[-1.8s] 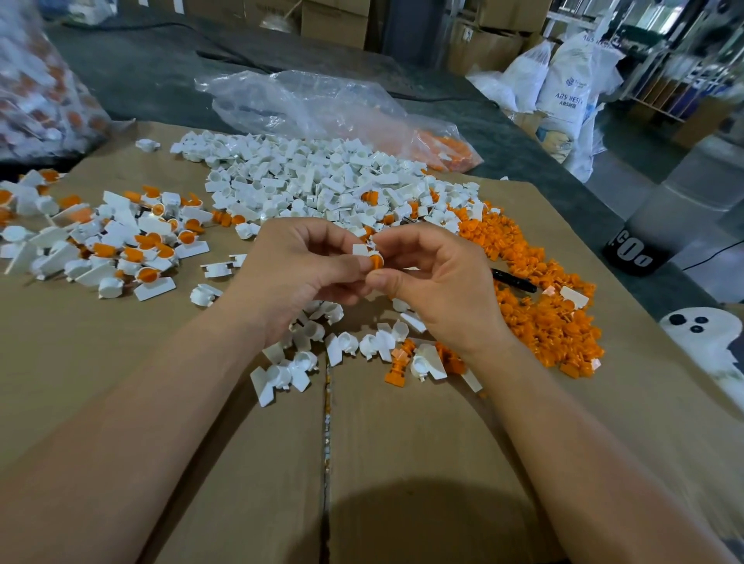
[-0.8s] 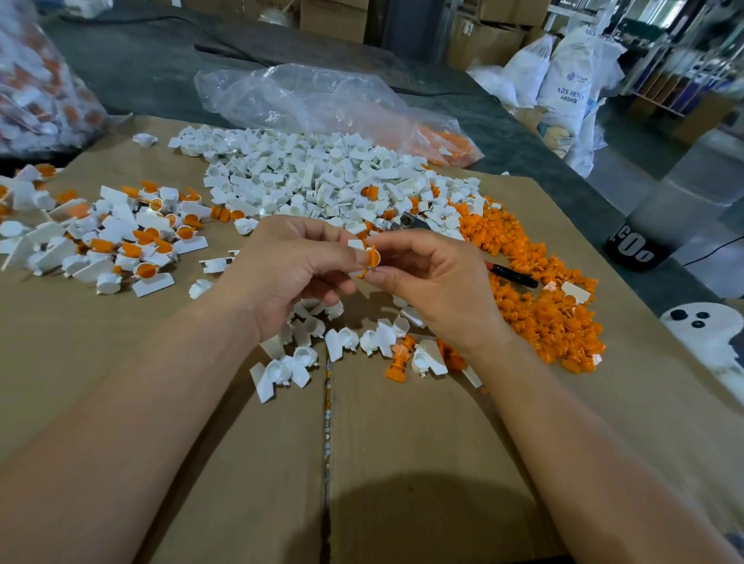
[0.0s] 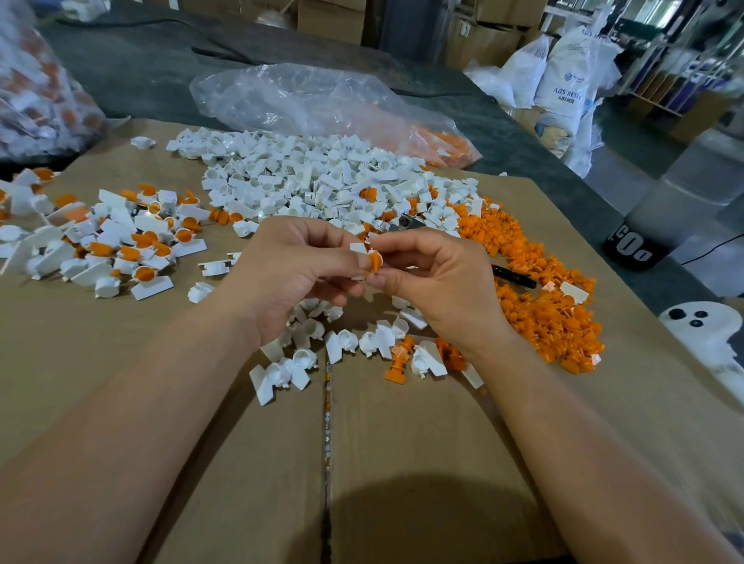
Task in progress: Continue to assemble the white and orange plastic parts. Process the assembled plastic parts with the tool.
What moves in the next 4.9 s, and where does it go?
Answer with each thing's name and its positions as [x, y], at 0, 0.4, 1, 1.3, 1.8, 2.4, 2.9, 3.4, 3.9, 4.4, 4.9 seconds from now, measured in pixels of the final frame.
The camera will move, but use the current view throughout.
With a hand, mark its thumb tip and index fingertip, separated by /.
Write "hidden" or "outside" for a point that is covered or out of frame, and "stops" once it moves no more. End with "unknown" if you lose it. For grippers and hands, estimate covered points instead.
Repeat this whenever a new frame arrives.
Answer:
pliers with taped red and black handles: [498, 271] [498, 271] [498, 271] [436, 257] [441, 259] [436, 222] [405, 246] [394, 250] [388, 249] [448, 239] [442, 250]
white and orange plastic assembly: [369, 258] [371, 257] [370, 262] [360, 252] [360, 248] [341, 215] [335, 208] [329, 215] [328, 217] [164, 167] hidden
left hand: [374, 268]/[367, 262] [374, 269]/[367, 263] [365, 274]/[365, 270] [357, 258]/[354, 254] [361, 255]/[355, 251] [345, 219]/[340, 218] [339, 213]/[334, 209] [332, 219]/[329, 216] [334, 223]/[328, 223] [166, 168]/[188, 177] [298, 239]/[291, 232]
right hand: [363, 276]/[369, 237] [368, 275]/[373, 220] [365, 277]/[369, 229] [415, 253]/[448, 210] [434, 281]/[456, 246] [448, 253]/[433, 217] [415, 278]/[399, 250] [410, 282]/[402, 277] [404, 282]/[401, 272] [428, 258]/[462, 231] [422, 268]/[463, 239]

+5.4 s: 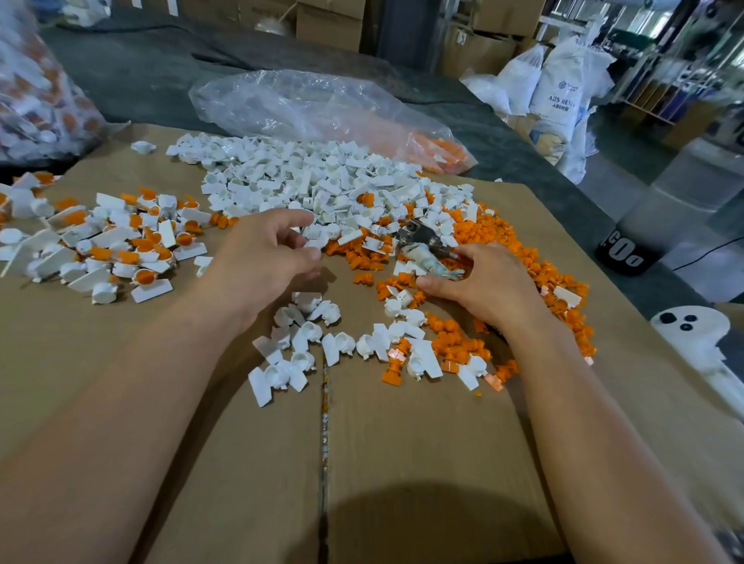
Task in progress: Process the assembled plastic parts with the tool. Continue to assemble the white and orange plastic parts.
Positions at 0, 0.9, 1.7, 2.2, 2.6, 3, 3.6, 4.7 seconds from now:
pliers with taped red and black handles: [435, 258] [485, 274] stops
white plastic part: [309, 265] [341, 255] [336, 235] [346, 250] [355, 242] [360, 253] [353, 249] [349, 250]
left hand: [315, 249]/[313, 211] [354, 286]/[361, 242] [341, 251]/[346, 216] [360, 275]/[363, 235] [363, 263]/[369, 233] [371, 277]/[374, 241] [362, 272]/[366, 244] [361, 266]/[356, 252]
right hand: [411, 276]/[453, 244] [366, 274]/[357, 261] [379, 247]/[382, 239] [377, 239]/[375, 231] [369, 249]/[372, 235] [369, 256]/[371, 248] [363, 262]/[357, 232] [351, 286]/[359, 226]

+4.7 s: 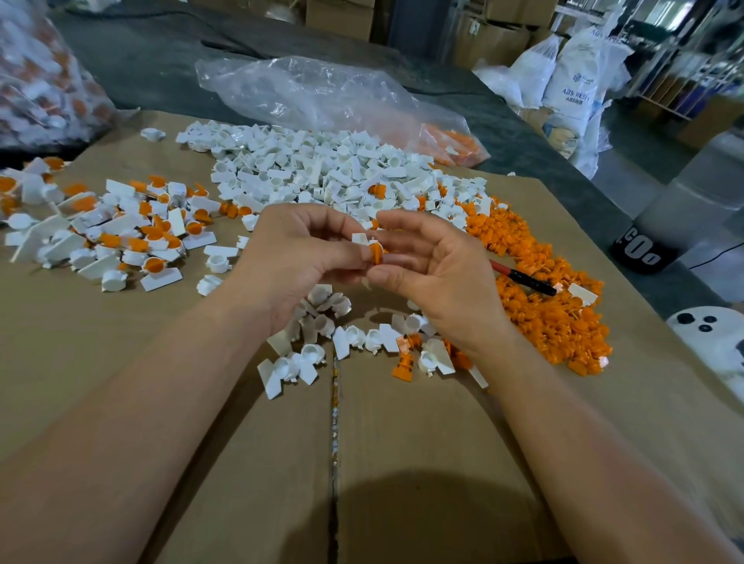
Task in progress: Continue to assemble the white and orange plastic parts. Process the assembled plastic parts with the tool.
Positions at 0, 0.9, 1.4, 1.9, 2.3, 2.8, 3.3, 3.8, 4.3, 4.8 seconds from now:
pliers with taped red and black handles: [499, 267] [499, 267] [499, 267] [499, 267] [499, 267] [452, 259] [451, 260] [452, 209] [405, 235] [401, 241]
white plastic part: [363, 242] [363, 246] [365, 248] [368, 252] [365, 253] [349, 231] [347, 230] [336, 210] [331, 202] [329, 205]
orange plastic part: [377, 252] [378, 255] [380, 256] [382, 261] [379, 262] [364, 236] [363, 235] [353, 211] [348, 204] [345, 207]
left hand: [374, 258]/[370, 244] [378, 264]/[370, 250] [378, 267]/[372, 252] [378, 272]/[378, 260] [372, 271]/[377, 260] [361, 246]/[359, 235] [360, 245]/[358, 232] [352, 218]/[346, 210] [347, 210]/[344, 202] [343, 215]/[341, 208]
right hand: [363, 279]/[374, 217] [377, 274]/[370, 233] [375, 273]/[371, 225] [374, 277]/[375, 229] [370, 278]/[372, 228] [437, 281]/[473, 244] [442, 295]/[465, 248] [469, 246]/[451, 204] [427, 272]/[415, 219] [422, 279]/[405, 263]

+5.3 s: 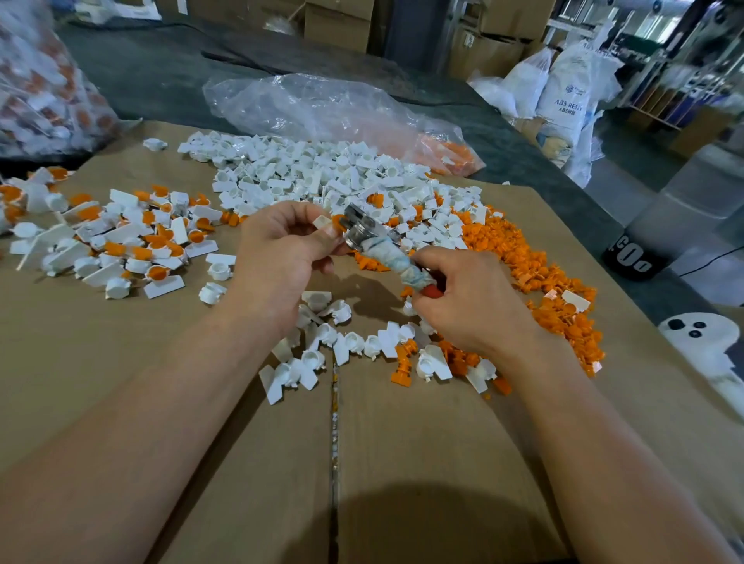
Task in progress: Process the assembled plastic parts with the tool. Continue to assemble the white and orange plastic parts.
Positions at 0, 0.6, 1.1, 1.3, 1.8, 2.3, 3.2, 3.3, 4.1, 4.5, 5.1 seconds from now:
pliers with taped red and black handles: [393, 256] [389, 248] [447, 247] [445, 250] [439, 258] [503, 282] stops
white plastic part: [323, 223] [327, 220] [204, 182] hidden hidden hidden hidden hidden hidden hidden hidden
orange plastic part: [337, 223] [341, 220] [186, 177] hidden hidden hidden hidden hidden hidden hidden hidden
white plastic part: hidden hidden hidden hidden hidden hidden [347, 250] [357, 255] [366, 251] [364, 250] [369, 239]
orange plastic part: hidden hidden hidden hidden hidden hidden [398, 277] [403, 263] [387, 260] [378, 258] [382, 250]
left hand: [336, 230]/[336, 226] [343, 227]/[336, 223] [197, 181]/[229, 189] [187, 176]/[218, 180] [303, 244]/[318, 220] [327, 231]/[329, 203] [372, 268]/[371, 236] [374, 271]/[377, 234] [373, 277]/[379, 240] [375, 278]/[377, 238] [371, 260]/[376, 227]
right hand: [416, 290]/[405, 281] [399, 281]/[398, 262] [428, 270]/[465, 234] [423, 270]/[462, 239] [416, 271]/[455, 243] [401, 278]/[394, 271] [408, 269]/[384, 260] [414, 257]/[385, 248] [383, 264]/[368, 254] [375, 265]/[372, 238] [378, 257]/[385, 214]

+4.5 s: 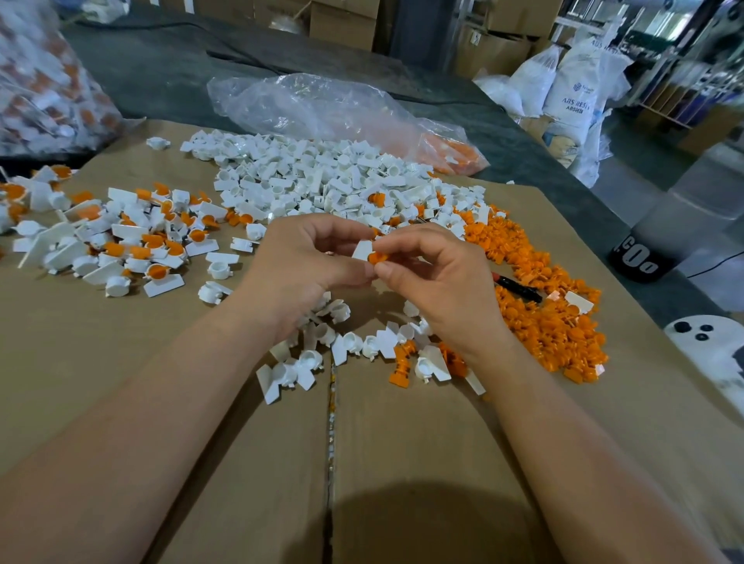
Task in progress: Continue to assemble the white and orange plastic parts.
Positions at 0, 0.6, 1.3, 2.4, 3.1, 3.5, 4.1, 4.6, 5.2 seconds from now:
pliers with taped red and black handles: [500, 280] [500, 280] [500, 280] [500, 280] [500, 280] [500, 280] [500, 280] [500, 280] [445, 267]
left hand: [374, 278]/[376, 238] [369, 260]/[375, 227] [374, 267]/[378, 242] [371, 274]/[366, 265] [376, 275]/[368, 268] [372, 277]/[369, 270] [370, 276]/[365, 270] [371, 273]/[366, 268] [370, 266]/[362, 257]
right hand: [374, 265]/[371, 238] [377, 257]/[384, 214] [380, 260]/[383, 219] [371, 275]/[371, 234] [370, 274]/[372, 231] [370, 274]/[370, 239] [372, 282]/[377, 224] [374, 281]/[372, 229] [429, 287]/[460, 247]

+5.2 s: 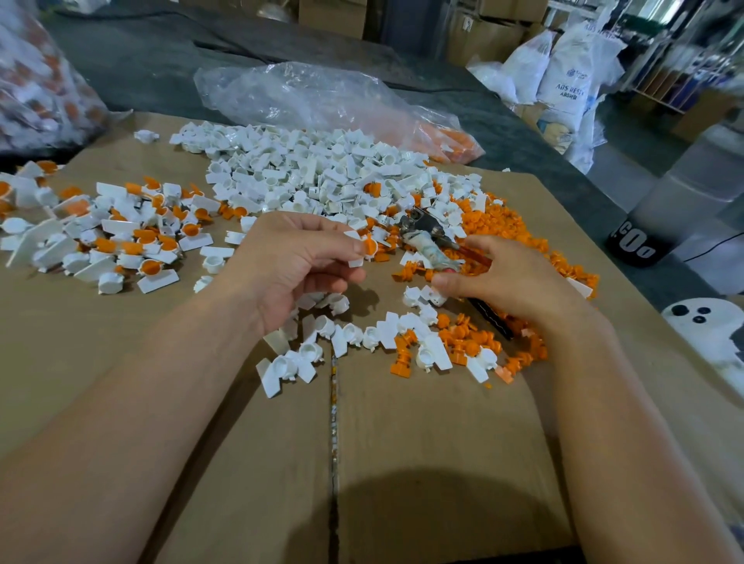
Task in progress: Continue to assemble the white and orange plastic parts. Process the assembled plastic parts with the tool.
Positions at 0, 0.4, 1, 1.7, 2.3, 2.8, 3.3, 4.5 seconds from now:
pliers with taped red and black handles: [444, 256] [443, 255] [443, 242] [405, 224] [394, 238] [387, 243] [391, 236] [434, 250]
white plastic part: [355, 241] [355, 240] [350, 231] [321, 201] [322, 201] [316, 211] [311, 206] hidden
orange plastic part: [370, 247] [371, 246] [366, 236] [339, 200] [339, 203] [333, 211] [328, 202] hidden
left hand: [369, 256]/[360, 247] [368, 257]/[360, 246] [370, 243]/[357, 234] [343, 204]/[334, 204] [336, 209]/[333, 204] [331, 218]/[330, 216] [327, 210]/[323, 208] [289, 242]/[296, 227]
right hand: [428, 276]/[458, 235] [423, 280]/[457, 238] [446, 260]/[461, 244] [430, 265]/[407, 226] [413, 272]/[392, 249] [413, 278]/[399, 270] [400, 271]/[396, 238] [411, 261]/[454, 233]

